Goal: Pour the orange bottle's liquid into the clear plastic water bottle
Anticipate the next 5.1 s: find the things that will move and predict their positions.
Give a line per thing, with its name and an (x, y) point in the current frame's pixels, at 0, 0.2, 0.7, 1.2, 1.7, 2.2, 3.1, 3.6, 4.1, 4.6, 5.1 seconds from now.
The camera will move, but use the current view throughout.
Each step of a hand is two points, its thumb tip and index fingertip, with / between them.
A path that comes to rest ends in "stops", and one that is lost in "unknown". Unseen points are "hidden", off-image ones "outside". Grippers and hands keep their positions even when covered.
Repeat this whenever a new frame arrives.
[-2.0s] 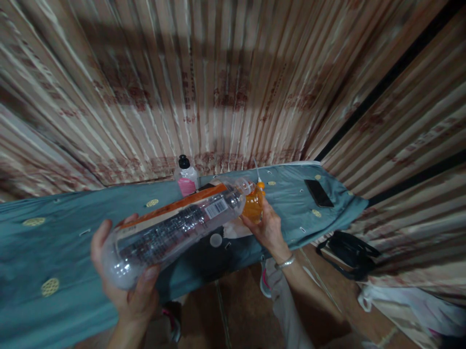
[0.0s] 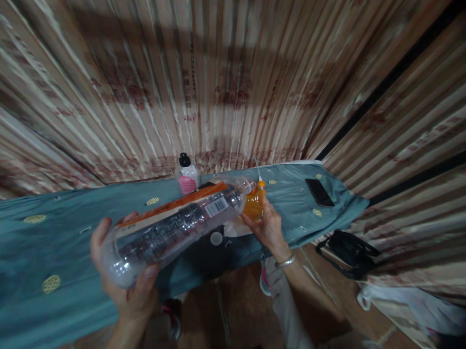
large clear plastic water bottle: (173, 229) (173, 229) (174, 229) (177, 228) (176, 228) (173, 228) (173, 228) (175, 223) (177, 220) stops
left hand: (160, 261)/(106, 220) (161, 262)/(106, 220) (162, 261)/(106, 222) (164, 260)/(108, 221) (162, 262)/(109, 219) (159, 259)/(109, 220) (156, 254)/(110, 219) (151, 254)/(111, 217) (143, 256)/(113, 216) (148, 247)/(117, 213) (146, 245)/(112, 212)

